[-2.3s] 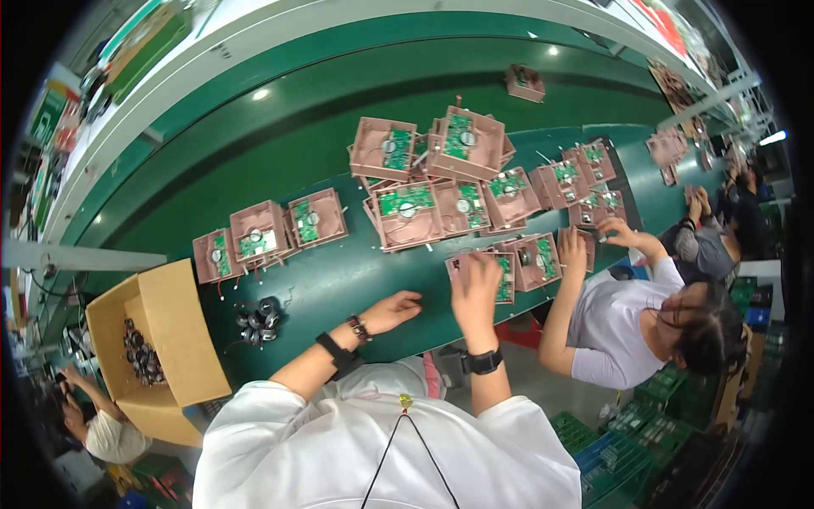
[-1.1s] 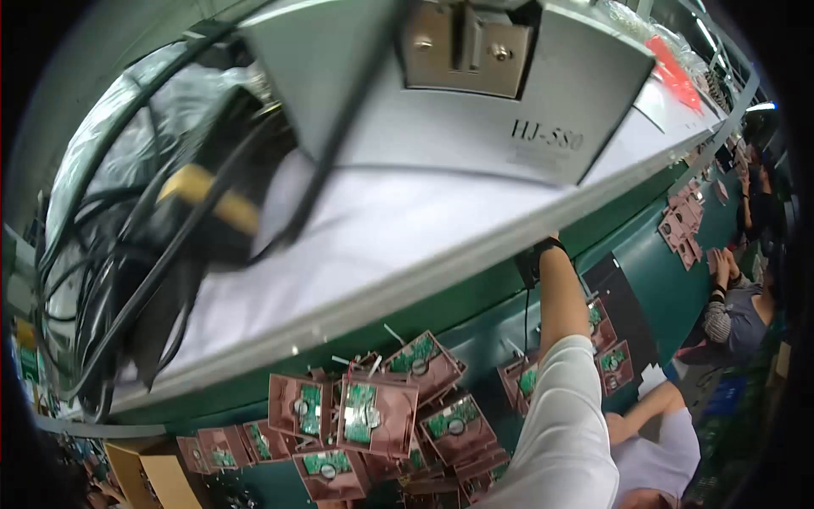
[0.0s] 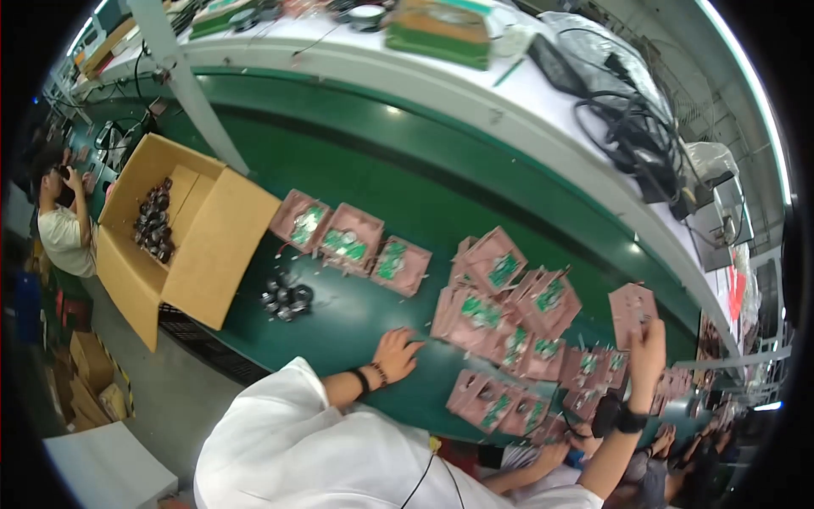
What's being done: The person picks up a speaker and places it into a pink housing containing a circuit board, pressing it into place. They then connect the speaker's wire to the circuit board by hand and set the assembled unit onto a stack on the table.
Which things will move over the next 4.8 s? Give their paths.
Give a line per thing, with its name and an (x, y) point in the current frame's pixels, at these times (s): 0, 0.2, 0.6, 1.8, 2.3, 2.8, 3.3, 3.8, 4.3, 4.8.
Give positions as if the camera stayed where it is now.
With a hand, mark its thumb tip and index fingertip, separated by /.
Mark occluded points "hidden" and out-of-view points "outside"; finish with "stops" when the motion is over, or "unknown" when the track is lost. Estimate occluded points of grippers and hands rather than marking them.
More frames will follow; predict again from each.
pink housing with circuit board: (632, 314) (554, 371) (365, 340) (350, 336) (344, 337) (356, 338) (361, 339) (351, 348) stops
round black speaker with wire: hidden hidden hidden (286, 274) (325, 354) (382, 352) (360, 350) (355, 336) stops
left hand: (413, 360)/(418, 344) (377, 373)/(381, 365) (313, 348)/(316, 339) (294, 282)/(291, 266) (312, 337)/(326, 343) (339, 326)/(329, 305) (347, 332)/(342, 316) (336, 356)/(331, 341) stops
right hand: (635, 334)/(644, 323) (554, 422)/(570, 427) (371, 370)/(377, 366) (361, 337)/(365, 313) (320, 367)/(324, 339) (376, 362)/(391, 345) (358, 358)/(372, 341) (350, 345)/(364, 332) stops

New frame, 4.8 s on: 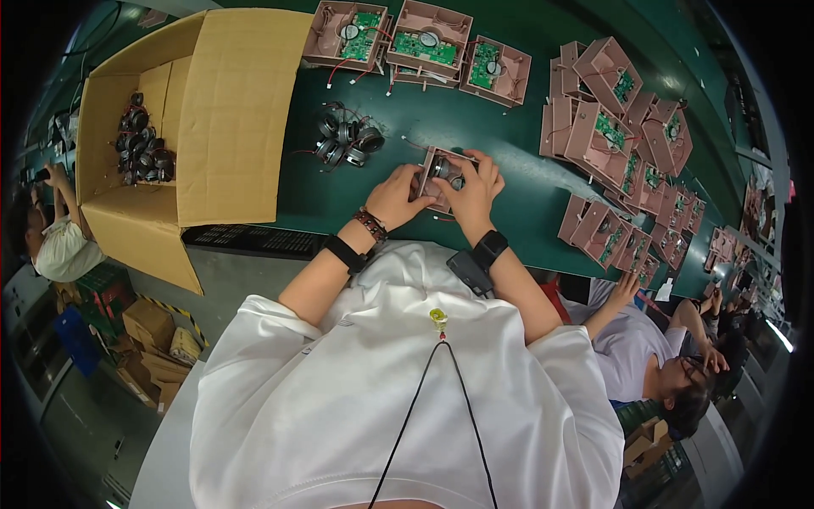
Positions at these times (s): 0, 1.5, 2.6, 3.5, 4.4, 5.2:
left hand: (429, 198)/(418, 172) (430, 167)/(425, 150) (463, 164)/(455, 160) (461, 167)/(453, 164) (429, 190)/(418, 159) (431, 192)/(419, 163)
right hand: (437, 181)/(452, 161) (413, 163)/(420, 141) (475, 160)/(478, 149) (470, 170)/(472, 166) (464, 168)/(467, 164) (467, 166)/(467, 160)

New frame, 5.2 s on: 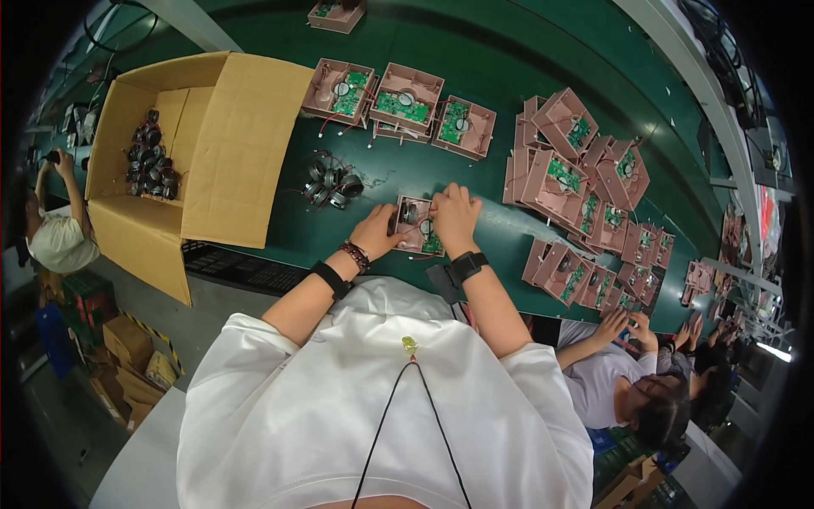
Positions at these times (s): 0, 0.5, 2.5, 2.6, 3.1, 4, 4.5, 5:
pink housing with circuit board: (420, 227) (468, 219) hidden hidden (515, 258) stops
round black speaker with wire: (410, 213) (449, 224) hidden hidden (510, 246) stops
pink housing with circuit board: (336, 14) (336, 14) (447, 34) (443, 23) (404, 203) (408, 229) (419, 246) (409, 241)
round black speaker with wire: hidden hidden (367, 202) (353, 214) (334, 189) (438, 226) (474, 242) (431, 223)
left hand: (403, 237)/(395, 211) (446, 246)/(445, 217) (361, 190)/(351, 184) (355, 209)/(356, 205) (334, 197)/(345, 174) (394, 219)/(400, 223) (410, 224)/(417, 210) (393, 228)/(383, 203)
right hand: (437, 214)/(437, 209) (450, 246)/(461, 222) (459, 59)/(457, 52) (464, 43)/(459, 35) (423, 240)/(426, 232) (423, 232)/(435, 211) (477, 247)/(482, 229) (427, 238)/(440, 215)

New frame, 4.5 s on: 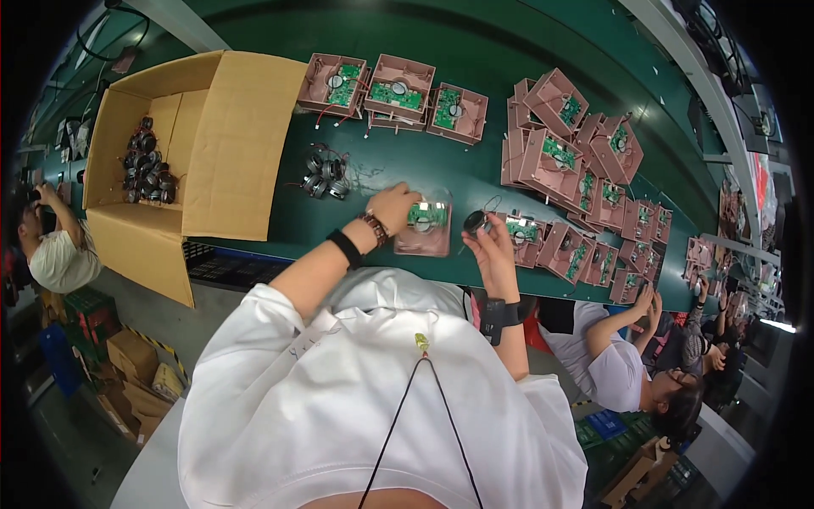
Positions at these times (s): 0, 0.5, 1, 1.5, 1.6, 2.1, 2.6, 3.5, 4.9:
round black speaker with wire: (477, 224) (433, 208) (410, 211) (409, 211) stops
left hand: (411, 212)/(417, 198) (395, 216)/(383, 192) (397, 237)/(386, 212) (397, 237)/(387, 211) (397, 238)/(388, 211) (397, 238)/(387, 211) (398, 213)/(387, 203) (426, 174)/(416, 169) (394, 216)/(383, 195)
right hand: (480, 229)/(483, 211) (429, 223)/(441, 200) (405, 223)/(412, 202) (408, 221)/(411, 201) (407, 222)/(411, 202) (407, 219)/(411, 200) (404, 219)/(408, 204) (431, 203)/(437, 193) (429, 209)/(433, 204)

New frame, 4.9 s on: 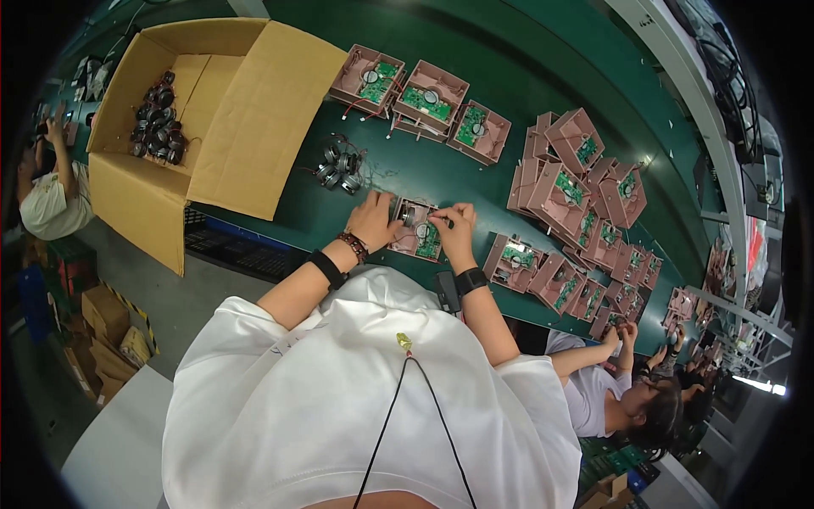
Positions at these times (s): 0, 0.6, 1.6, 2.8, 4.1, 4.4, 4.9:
pink housing with circuit board: (417, 230) (415, 230) (416, 229) (517, 259) hidden (525, 256) (525, 256)
round black speaker with wire: (408, 215) (407, 216) (407, 215) (518, 244) hidden hidden hidden
pink housing with circuit board: hidden hidden outside outside (397, 7) (418, 37) (423, 223)
round black speaker with wire: hidden hidden hidden hidden (355, 226) (335, 207) (341, 219)
left hand: (398, 221)/(391, 198) (395, 238)/(385, 223) (393, 240)/(385, 223) (402, 212)/(403, 198) (355, 225)/(366, 221) (328, 195)/(339, 198) (331, 205)/(344, 197)
right hand: (431, 220)/(436, 215) (429, 219)/(434, 216) (434, 219)/(434, 215) (535, 270)/(542, 252) (407, 16)/(405, 10) (453, 73)/(457, 66) (449, 216)/(436, 212)

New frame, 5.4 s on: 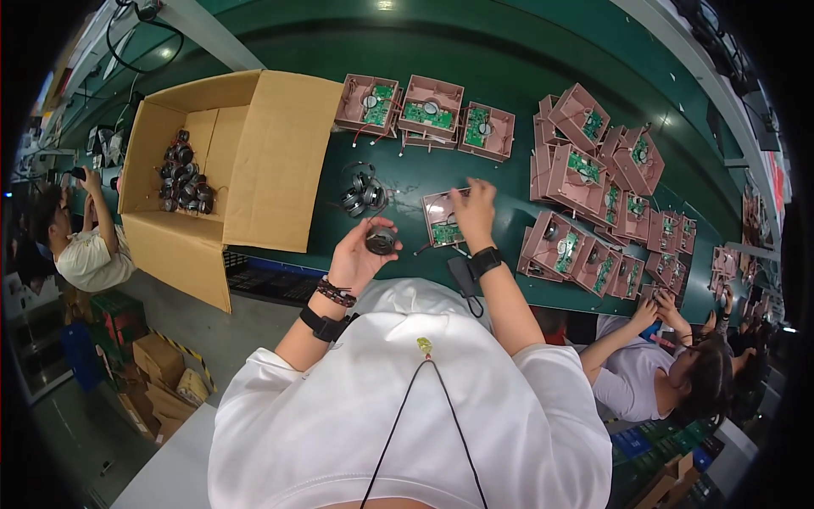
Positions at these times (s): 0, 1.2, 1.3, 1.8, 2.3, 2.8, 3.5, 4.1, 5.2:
pink housing with circuit board: (448, 218) (443, 252) (445, 250) (440, 252) (443, 241) (443, 240) (441, 242) (438, 240) (444, 244)
round black speaker with wire: (380, 241) (465, 222) (465, 224) (453, 230) (450, 224) (438, 231) (435, 230) (433, 228) hidden
left hand: (371, 224)/(387, 221) (432, 217)/(418, 193) (424, 232)/(413, 217) (419, 257)/(407, 257) (419, 239)/(411, 229) (423, 256)/(415, 235) (426, 234)/(415, 220) (429, 223)/(417, 206) (446, 221)/(445, 221)
right hand: (459, 192)/(466, 185) (460, 239)/(471, 212) (460, 237)/(472, 212) (445, 241)/(453, 216) (445, 238)/(453, 215) (438, 243)/(438, 221) (435, 243)/(437, 223) (448, 235)/(451, 220) (459, 224)/(463, 223)

